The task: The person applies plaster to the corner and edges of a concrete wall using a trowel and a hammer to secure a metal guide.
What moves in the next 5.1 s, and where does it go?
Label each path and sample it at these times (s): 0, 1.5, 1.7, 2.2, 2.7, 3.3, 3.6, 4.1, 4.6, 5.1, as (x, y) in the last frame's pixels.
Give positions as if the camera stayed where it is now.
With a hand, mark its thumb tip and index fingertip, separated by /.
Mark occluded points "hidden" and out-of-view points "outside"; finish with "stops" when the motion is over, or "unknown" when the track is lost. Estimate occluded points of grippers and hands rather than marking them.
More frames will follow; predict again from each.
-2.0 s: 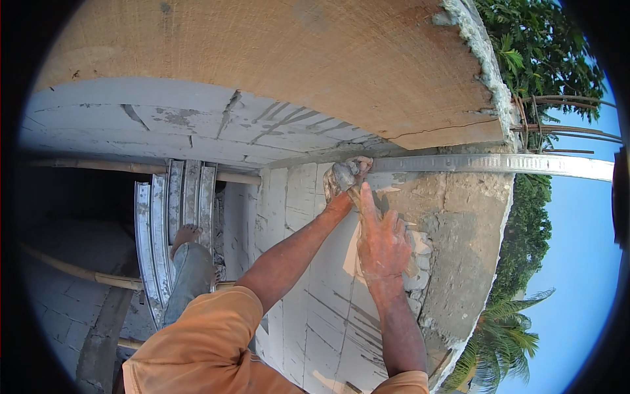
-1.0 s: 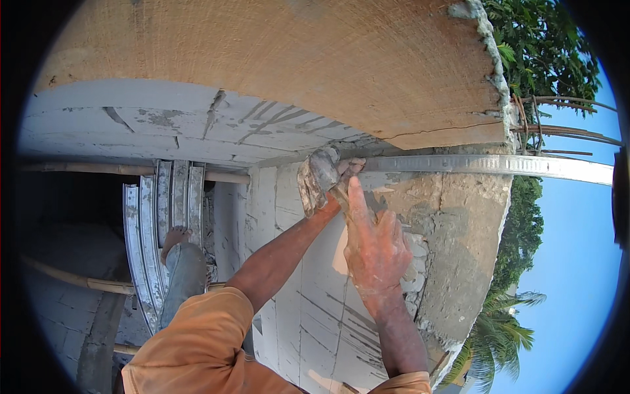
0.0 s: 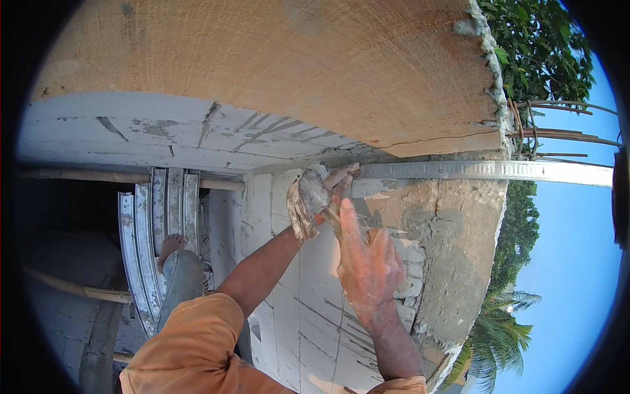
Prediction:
claw hammer with wooden handle: (331, 214) (355, 218) (355, 227) (358, 201) (343, 219) (327, 227) (344, 209) (344, 208) (320, 205) (338, 196)
left hand: (346, 174)/(353, 167) (358, 186)/(361, 173) (359, 187)/(362, 173) (354, 174)/(358, 171) (335, 178)/(340, 168) (209, 277)/(211, 268) (207, 291)/(209, 282) stops
right hand: (357, 243)/(348, 207) (355, 232)/(370, 198) (355, 234)/(371, 202) (354, 232)/(370, 201) (330, 246)/(359, 221) (320, 250)/(342, 236) (333, 226)/(353, 224) (330, 229)/(346, 227) (320, 221)/(337, 225) (329, 219)/(345, 218)

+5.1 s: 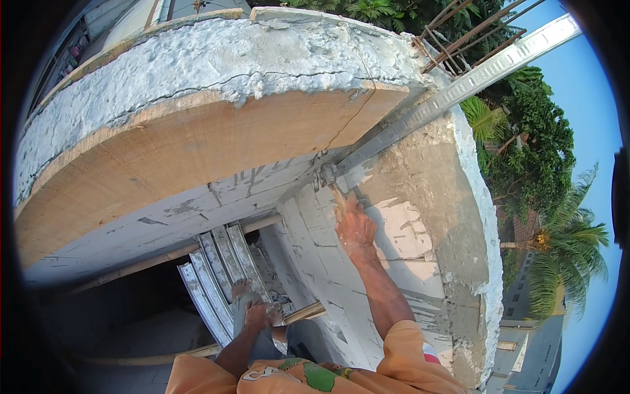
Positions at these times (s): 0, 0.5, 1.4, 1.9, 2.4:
claw hammer with wooden handle: (337, 194) (336, 197) (335, 346) (334, 384) (333, 384)
left hand: (274, 313)/(273, 306) (269, 315)/(267, 307) (461, 95)/(436, 47) (520, 34)/outside (519, 30)/(501, 2)
right hand: (338, 215)/(350, 208) (346, 219)/(354, 211) (333, 363)/(335, 358) (311, 387)/(320, 380) (315, 369)/(327, 358)

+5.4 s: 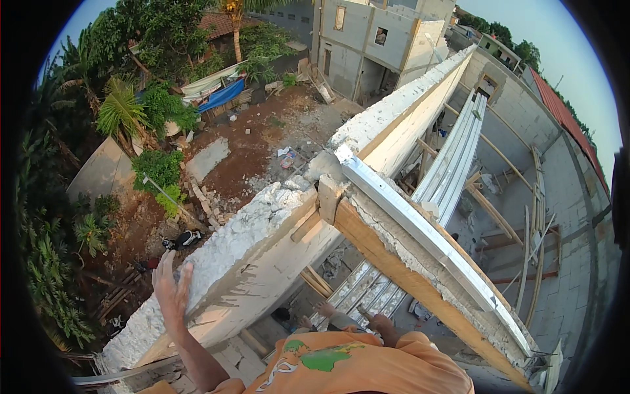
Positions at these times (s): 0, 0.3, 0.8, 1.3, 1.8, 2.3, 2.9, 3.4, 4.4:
claw hammer with wooden handle: (368, 315) (368, 318) (364, 320) (367, 334) (366, 329) (366, 329) (364, 338) stops
left hand: (183, 264)/(168, 252) (190, 265)/(177, 258) (190, 266)/(180, 264) (190, 268)/(179, 263) (190, 268)/(181, 262) (192, 268)/(182, 262) (193, 269)/(180, 263) (193, 269)/(181, 263) (194, 270)/(183, 267)
right hand: (367, 327)/(373, 323) (369, 329)/(375, 326) (361, 331)/(370, 329) (365, 342)/(372, 340) (363, 339)/(370, 336) (364, 339)/(371, 336) (361, 340)/(368, 336) (355, 339)/(362, 334) (361, 343)/(368, 336)

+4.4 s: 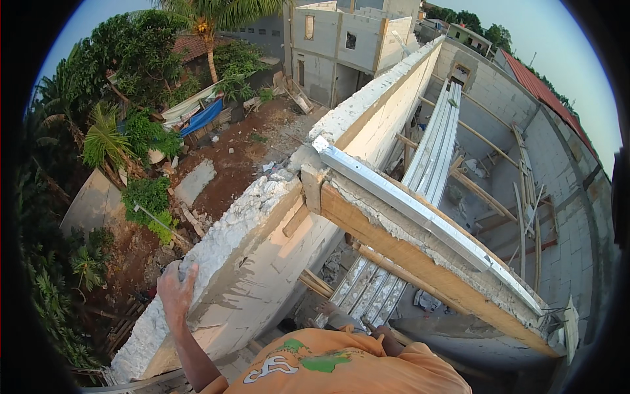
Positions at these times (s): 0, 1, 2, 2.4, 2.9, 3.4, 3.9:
claw hammer with wooden handle: (371, 327) (375, 338) (376, 326) (399, 316) (397, 244) (269, 207) (245, 212)
left hand: (194, 267)/(184, 268) (192, 265)/(181, 262) (184, 262)/(176, 258) (188, 263)/(178, 260) (201, 265)/(188, 265) (204, 258)/(192, 265) (206, 259)/(193, 266)
right hand: (369, 333)/(375, 326) (375, 340)/(377, 341) (381, 337)/(390, 332) (404, 329)/(413, 308) (389, 269)/(395, 247) (270, 223)/(254, 204) (246, 230)/(232, 209)

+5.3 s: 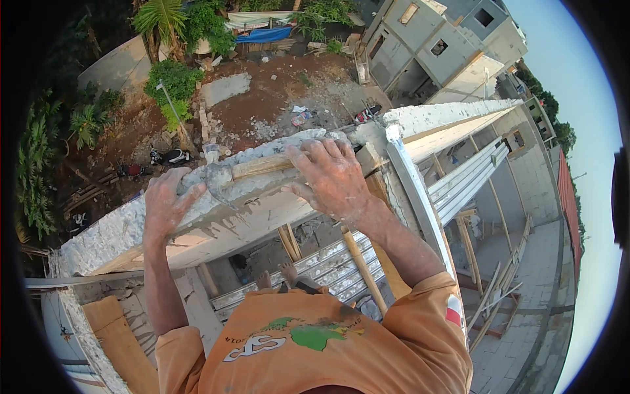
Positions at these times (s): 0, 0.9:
left hand: (205, 190)/(191, 174) (192, 186)/(182, 171)
right hand: (295, 186)/(295, 146) (429, 256)/(442, 246)

